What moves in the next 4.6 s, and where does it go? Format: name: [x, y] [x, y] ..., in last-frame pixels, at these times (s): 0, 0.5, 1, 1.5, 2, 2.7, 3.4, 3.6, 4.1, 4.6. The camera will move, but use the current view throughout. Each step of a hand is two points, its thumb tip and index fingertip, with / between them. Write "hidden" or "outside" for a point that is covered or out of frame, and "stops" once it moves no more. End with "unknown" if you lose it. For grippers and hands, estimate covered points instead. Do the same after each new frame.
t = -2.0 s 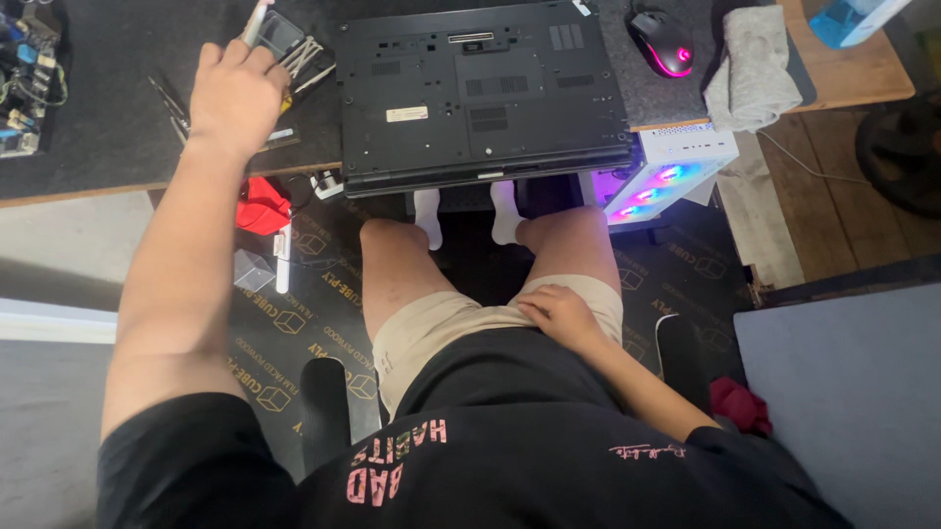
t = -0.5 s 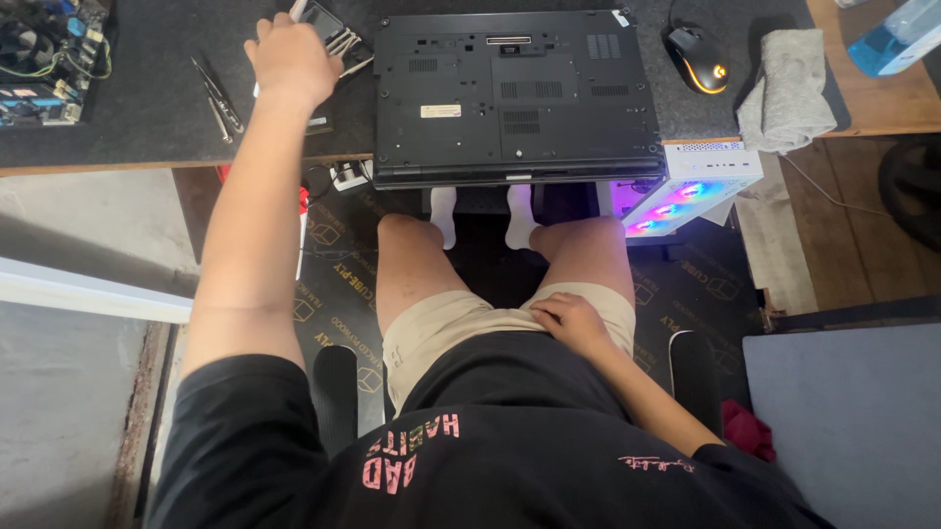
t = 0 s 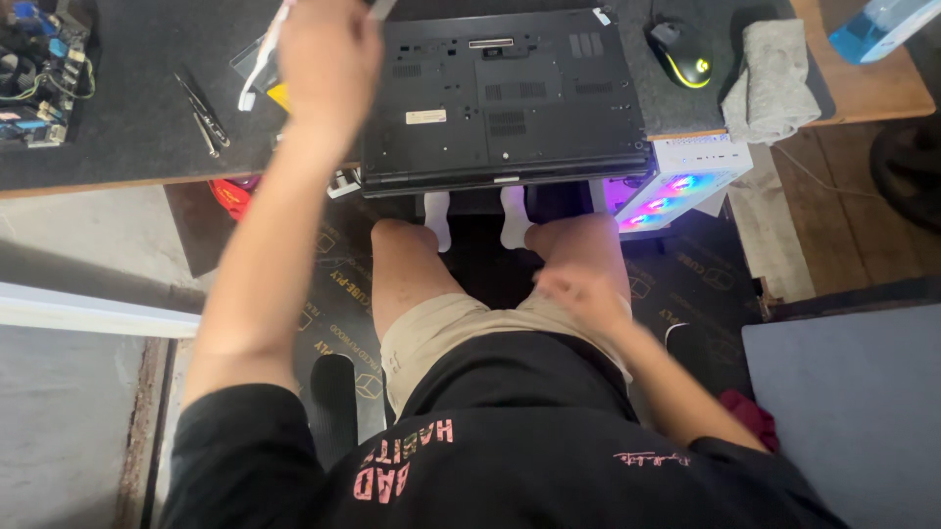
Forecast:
small silver precision screwdriver: [381, 9] [638, 107] [649, 83] [646, 84] [643, 83] [641, 84] [640, 85] [639, 84] [636, 85] hidden
left hand: [364, 19]/[361, 32] [614, 118]/[599, 122] [587, 143]/[607, 109] [600, 134]/[610, 106] stops
right hand: [545, 286]/[539, 277] [619, 113]/[617, 120] [647, 73]/[654, 80] [644, 71]/[656, 78] [638, 68]/[653, 74] [633, 68]/[655, 69] [632, 68]/[660, 74] [632, 69]/[656, 70] [620, 78]/[651, 71] [648, 81]/[659, 99]

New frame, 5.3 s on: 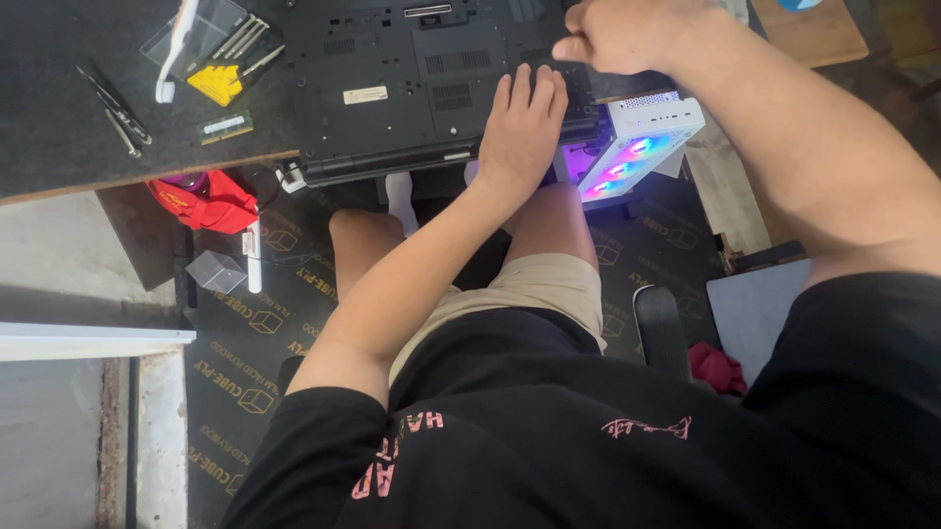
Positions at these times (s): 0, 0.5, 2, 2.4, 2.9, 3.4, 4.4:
small silver precision screwdriver: [263, 60] [263, 60] [263, 60] [263, 60] [259, 61] [191, 35] [593, 93]
left hand: [545, 108]/[555, 72] [536, 102]/[554, 74] [244, 56]/[235, 53] [217, 51]/[221, 50] [229, 76]/[229, 80] [180, 58]/[188, 54] [473, 281]/[478, 279]
right hand: [555, 45]/[588, 43] [560, 32]/[604, 45] [512, 284]/[512, 285] [510, 283]/[512, 288] [510, 282]/[511, 285] [513, 277]/[511, 282] [611, 88]/[597, 88]

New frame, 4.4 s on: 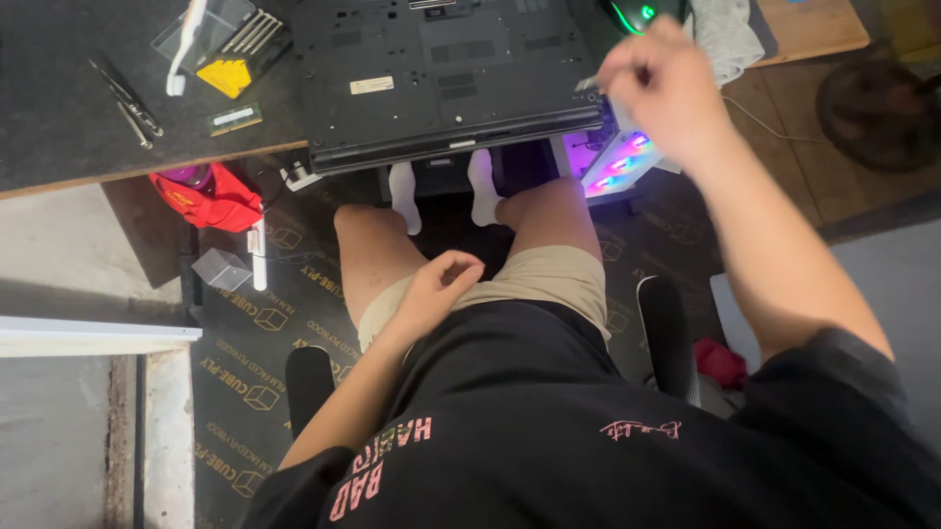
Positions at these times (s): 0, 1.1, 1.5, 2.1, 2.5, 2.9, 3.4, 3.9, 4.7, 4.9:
small silver precision screwdriver: [597, 79] [610, 60] [605, 78] [556, 66] [526, 59] [491, 50] hidden hidden hidden hidden
left hand: [478, 270]/[483, 269] [478, 286]/[474, 288] [479, 287]/[473, 290] [478, 289]/[474, 289] [479, 287]/[474, 291] [477, 288]/[473, 290] [476, 287]/[470, 289] [477, 286]/[470, 288] [781, 487]/[817, 475] [796, 504]/[836, 489]
right hand: [615, 76]/[601, 76] [613, 54]/[613, 62] [578, 55]/[623, 64] [577, 74]/[609, 70] [584, 62]/[600, 67] [483, 31]/[524, 52] [484, 45]/[519, 51] [485, 54]/[500, 52] [472, 47]/[523, 40] [474, 46]/[499, 41]

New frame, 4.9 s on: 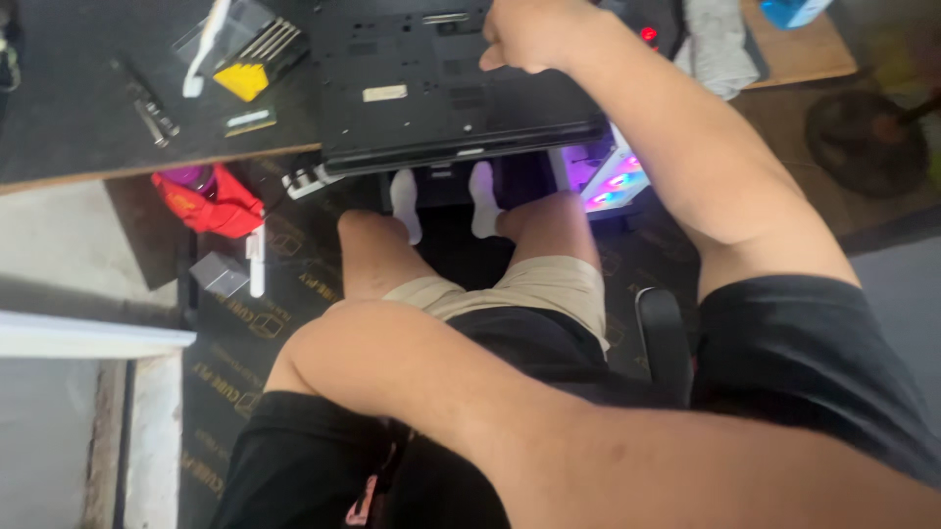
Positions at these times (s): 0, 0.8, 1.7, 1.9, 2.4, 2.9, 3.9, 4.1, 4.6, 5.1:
left hand: [815, 494]/[853, 480] [774, 459]/[804, 424] [482, 297]/[479, 290] [480, 296]/[478, 295] [481, 297]/[478, 295] [481, 296]/[478, 297] [482, 297]/[479, 298] [482, 298]/[479, 298] [473, 252]/[479, 251] [487, 125]/[485, 99]
right hand: [488, 61]/[512, 58] [518, 64]/[511, 71] [505, 46]/[523, 57] [499, 84]/[544, 93] [507, 93]/[552, 103] [504, 108]/[541, 100] [515, 107]/[539, 106] [517, 103]/[525, 110] [500, 99]/[561, 99] [501, 115]/[523, 109]

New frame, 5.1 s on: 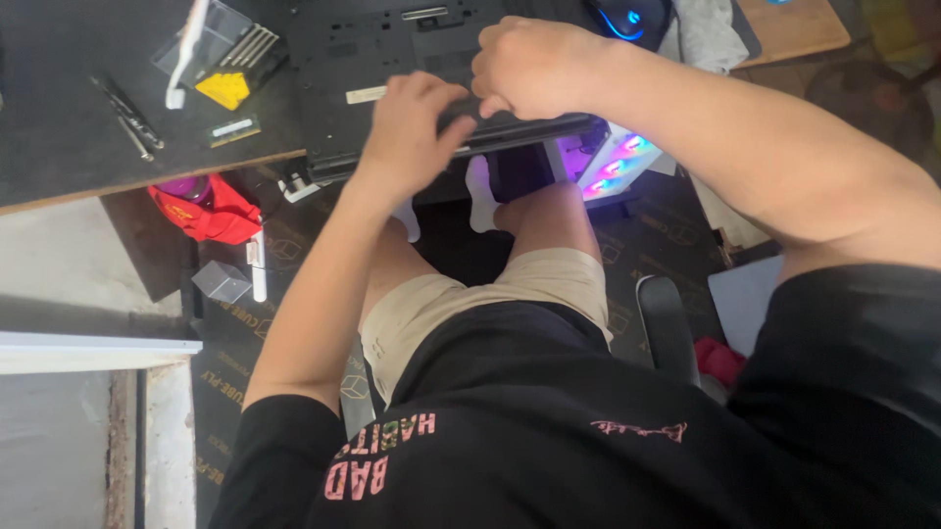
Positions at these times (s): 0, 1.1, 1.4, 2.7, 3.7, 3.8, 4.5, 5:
small silver precision screwdriver: hidden hidden [603, 42] [635, 161] [577, 28] [573, 35] [576, 26] [597, 63]
left hand: [468, 120]/[465, 94] [481, 158]/[478, 92] [508, 135]/[483, 93] [545, 179]/[534, 85] [536, 95]/[549, 66] [536, 96]/[549, 66] [536, 94]/[551, 64] [529, 94]/[559, 66]
right hand: [484, 108]/[506, 100] [499, 67]/[535, 71] [615, 32]/[618, 62] [616, 163]/[620, 156] [584, 13]/[569, 11] [579, 12]/[568, 12] [583, 25]/[559, 27] [584, 42]/[582, 41]

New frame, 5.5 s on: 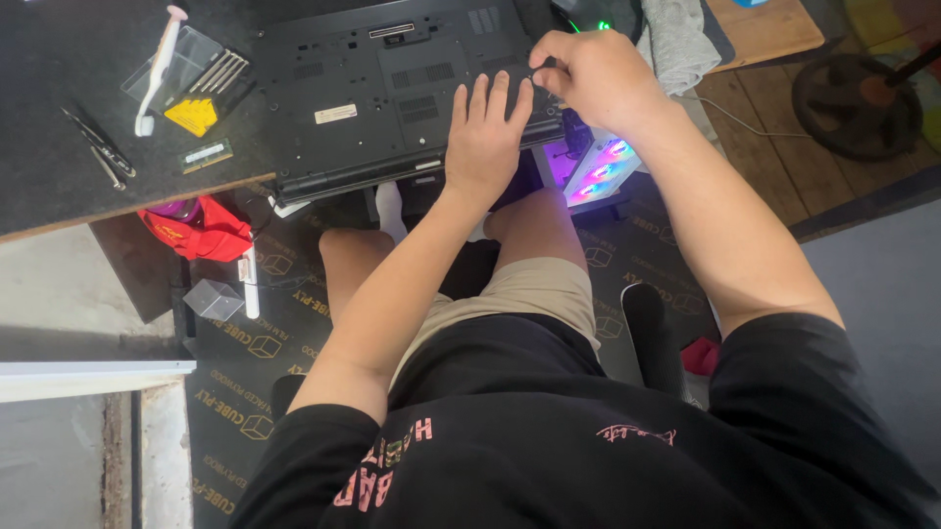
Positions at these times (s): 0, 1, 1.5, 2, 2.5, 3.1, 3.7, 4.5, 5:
small silver precision screwdriver: [530, 75] [462, 66] [472, 67] hidden hidden hidden hidden [451, 38] [470, 57]
left hand: [499, 112]/[524, 87] [431, 162]/[422, 101] [428, 163]/[422, 103] [424, 155]/[423, 100] [441, 159]/[424, 101] [441, 165]/[424, 99] [435, 157]/[424, 100] [434, 159]/[425, 104] [435, 165]/[423, 102]
right hand: [540, 74]/[538, 65] [469, 56]/[452, 37] [474, 52]/[464, 38] [443, 71]/[425, 41] [442, 65]/[427, 53] [454, 64]/[422, 57] [430, 62]/[427, 51] [444, 80]/[425, 70] [443, 46]/[439, 32]

